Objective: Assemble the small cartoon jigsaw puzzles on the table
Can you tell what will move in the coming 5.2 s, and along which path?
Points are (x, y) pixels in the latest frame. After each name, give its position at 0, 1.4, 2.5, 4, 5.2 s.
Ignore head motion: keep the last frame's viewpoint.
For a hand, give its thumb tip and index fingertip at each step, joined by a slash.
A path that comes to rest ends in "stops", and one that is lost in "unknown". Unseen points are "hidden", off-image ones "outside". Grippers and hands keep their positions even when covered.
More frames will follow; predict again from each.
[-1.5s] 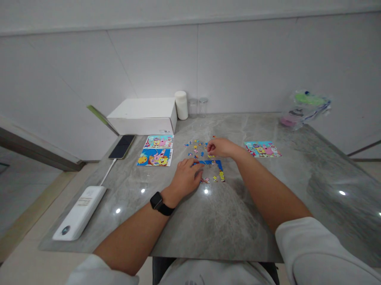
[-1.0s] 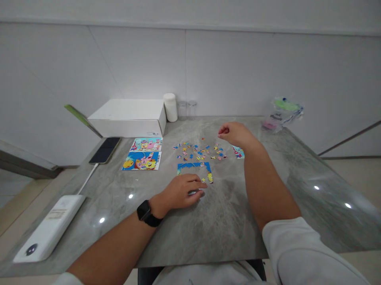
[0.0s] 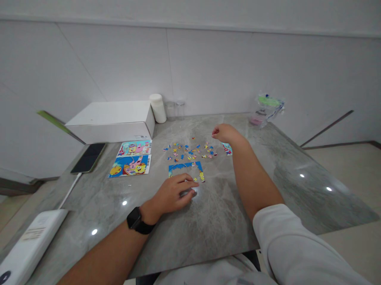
yellow puzzle piece: hidden (205, 146) (198, 140) (197, 181) (201, 180)
left hand: (194, 191)/(200, 187) (187, 183)/(193, 178) (193, 193)/(198, 186) (194, 192)/(199, 188) (198, 194)/(201, 185)
right hand: (213, 137)/(213, 137) (208, 149)/(206, 147) (201, 141)/(199, 140) (202, 180)/(197, 180) (205, 178)/(202, 178)

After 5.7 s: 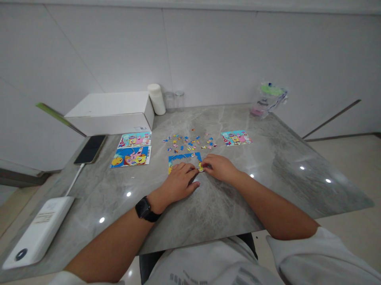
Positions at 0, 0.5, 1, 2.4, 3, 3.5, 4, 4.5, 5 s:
left hand: (199, 184)/(200, 173) (197, 182)/(200, 173) (191, 173)/(196, 170) (190, 175)/(198, 173) (190, 174)/(197, 172) (189, 174)/(197, 172) (185, 169)/(190, 167) (160, 130)/(159, 127) (175, 130)/(174, 130)
right hand: (205, 168)/(201, 168) (204, 170)/(201, 171) (206, 158)/(204, 159) (209, 157)/(208, 159) (209, 152)/(208, 153) (196, 123)/(198, 124) (189, 134)/(186, 134) (192, 137)/(188, 135) (191, 138)/(188, 137)

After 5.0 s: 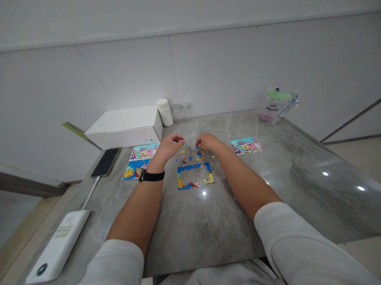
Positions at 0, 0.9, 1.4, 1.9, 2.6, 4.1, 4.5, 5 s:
left hand: (184, 141)/(183, 141) (177, 158)/(177, 159) (184, 161)/(184, 160) (175, 148)/(175, 149) (172, 146)/(175, 146) (175, 152)/(174, 152) (173, 150)/(174, 149) (177, 151)/(177, 150)
right hand: (199, 148)/(196, 147) (203, 149)/(200, 148) (205, 151)/(205, 150) (205, 148)/(205, 147) (210, 156)/(209, 152) (215, 142)/(212, 140) (215, 142)/(212, 140) (212, 142)/(211, 141)

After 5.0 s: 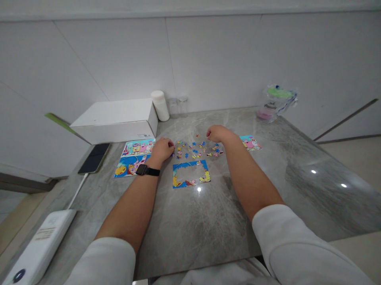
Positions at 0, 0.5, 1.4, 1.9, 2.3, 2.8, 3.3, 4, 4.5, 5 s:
multicolored edge puzzle piece: hidden (203, 139) (195, 159) (195, 168) (195, 170) (194, 171) (194, 172) (199, 178) stops
left hand: (172, 147)/(173, 147) (172, 147)/(173, 146) (185, 154)/(185, 152) (191, 170)/(191, 171) (192, 172)/(191, 174) (190, 171)/(189, 175) (190, 172)/(191, 175) (182, 185)/(184, 183) stops
right hand: (209, 139)/(208, 138) (203, 139)/(203, 139) (198, 162)/(194, 160) (197, 169)/(198, 173) (197, 170)/(199, 175) (198, 177)/(193, 171) (199, 175)/(194, 172) (204, 179)/(199, 176) (201, 182)/(197, 177) (200, 181)/(195, 177)

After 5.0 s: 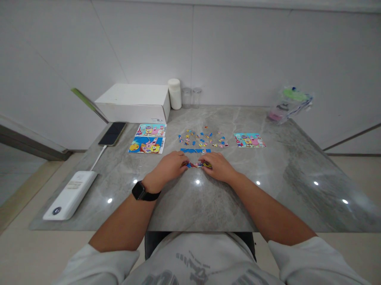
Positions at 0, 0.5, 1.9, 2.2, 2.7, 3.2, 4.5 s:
left hand: (187, 167)/(189, 167) (195, 168)/(200, 167) (195, 167)/(202, 168) (196, 167)/(202, 168) (196, 167)/(202, 168) (197, 168)/(200, 168) (183, 168)/(187, 156)
right hand: (203, 167)/(199, 162) (208, 166)/(207, 165) (208, 167)/(205, 165) (205, 169)/(201, 166) (205, 168)/(202, 165) (204, 168)/(202, 166) (213, 168)/(209, 162)

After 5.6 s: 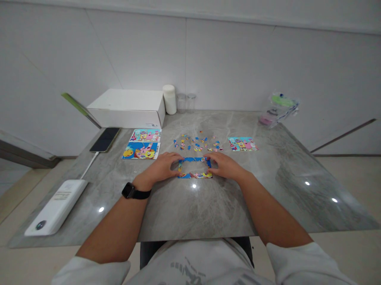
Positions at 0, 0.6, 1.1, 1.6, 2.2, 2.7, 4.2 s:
small cartoon puzzle piece: hidden (219, 149) (216, 148) (211, 149) (215, 147) (216, 146) (206, 168)
left hand: (181, 173)/(185, 160) (170, 148)/(172, 148) (172, 149)/(174, 150) (175, 150)/(176, 151) (185, 159)/(188, 160) (194, 172)/(198, 169) (200, 192)/(207, 180)
right hand: (209, 170)/(203, 158) (226, 146)/(225, 139) (216, 148)/(215, 147) (213, 150)/(211, 148) (217, 148)/(215, 148) (217, 147)/(217, 147) (208, 170)/(206, 170)

